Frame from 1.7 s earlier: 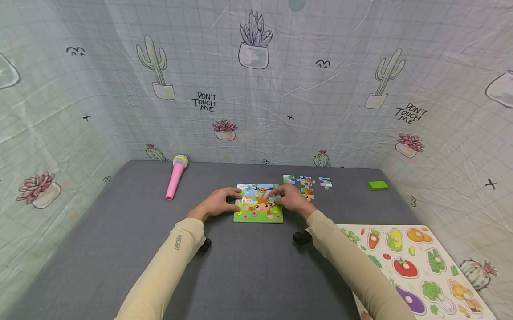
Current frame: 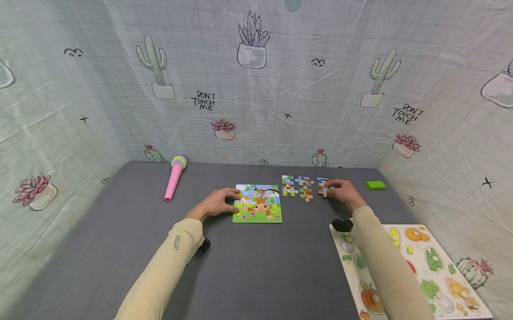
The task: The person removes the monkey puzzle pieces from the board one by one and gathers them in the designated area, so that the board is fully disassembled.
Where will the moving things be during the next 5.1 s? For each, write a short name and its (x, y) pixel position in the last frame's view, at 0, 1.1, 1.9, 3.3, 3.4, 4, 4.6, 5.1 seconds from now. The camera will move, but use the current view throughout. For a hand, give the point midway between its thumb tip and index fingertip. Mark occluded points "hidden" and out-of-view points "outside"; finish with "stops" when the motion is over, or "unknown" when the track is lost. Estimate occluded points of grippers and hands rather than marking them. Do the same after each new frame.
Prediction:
right hand: (325, 190) (325, 195) (326, 195) (244, 209) stops

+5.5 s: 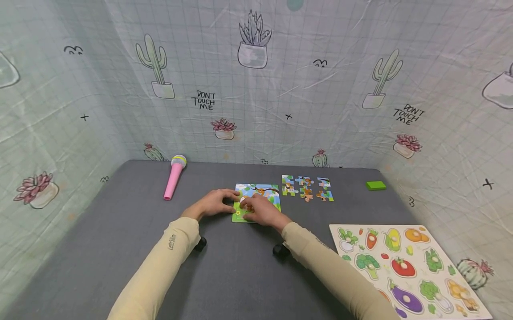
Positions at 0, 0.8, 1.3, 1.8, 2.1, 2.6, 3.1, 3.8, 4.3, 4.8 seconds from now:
green corner jigsaw piece with flowers: (240, 212) (248, 208) (275, 204) (295, 205) (290, 207) stops
right hand: (240, 214) (248, 206) (272, 203) (293, 202) (290, 205) (288, 205) (288, 208) (288, 207) (284, 202) (259, 204)

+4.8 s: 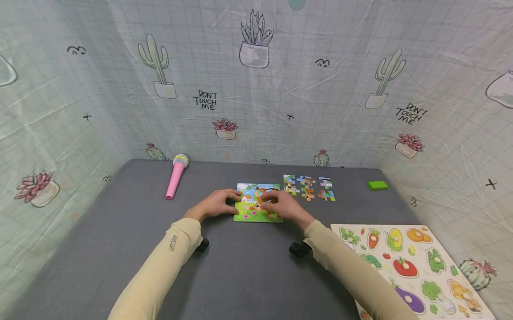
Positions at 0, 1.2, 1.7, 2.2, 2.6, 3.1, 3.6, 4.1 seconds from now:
green edge jigsaw piece with pink flower: (258, 215) (255, 214) (255, 213) (256, 212) (256, 212) (258, 209) (272, 202) (308, 198)
right hand: (260, 203) (256, 213) (257, 213) (254, 210) (255, 208) (256, 204) (271, 200) (304, 197)

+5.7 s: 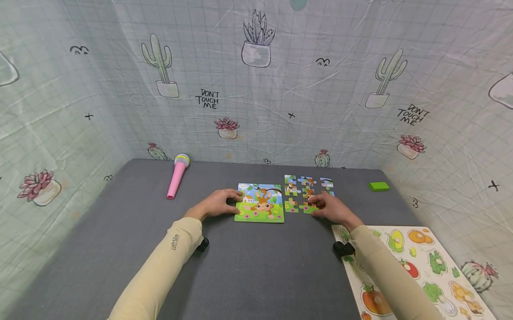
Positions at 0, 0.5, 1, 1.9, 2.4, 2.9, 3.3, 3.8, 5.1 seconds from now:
green corner jigsaw piece: (276, 214) (276, 214) (276, 214) (276, 214) (273, 213) (274, 212) (274, 210) (273, 210) (330, 213)
right hand: (308, 209) (308, 208) (298, 203) (269, 212) (268, 214) (268, 213) (268, 212) (269, 211) (329, 209)

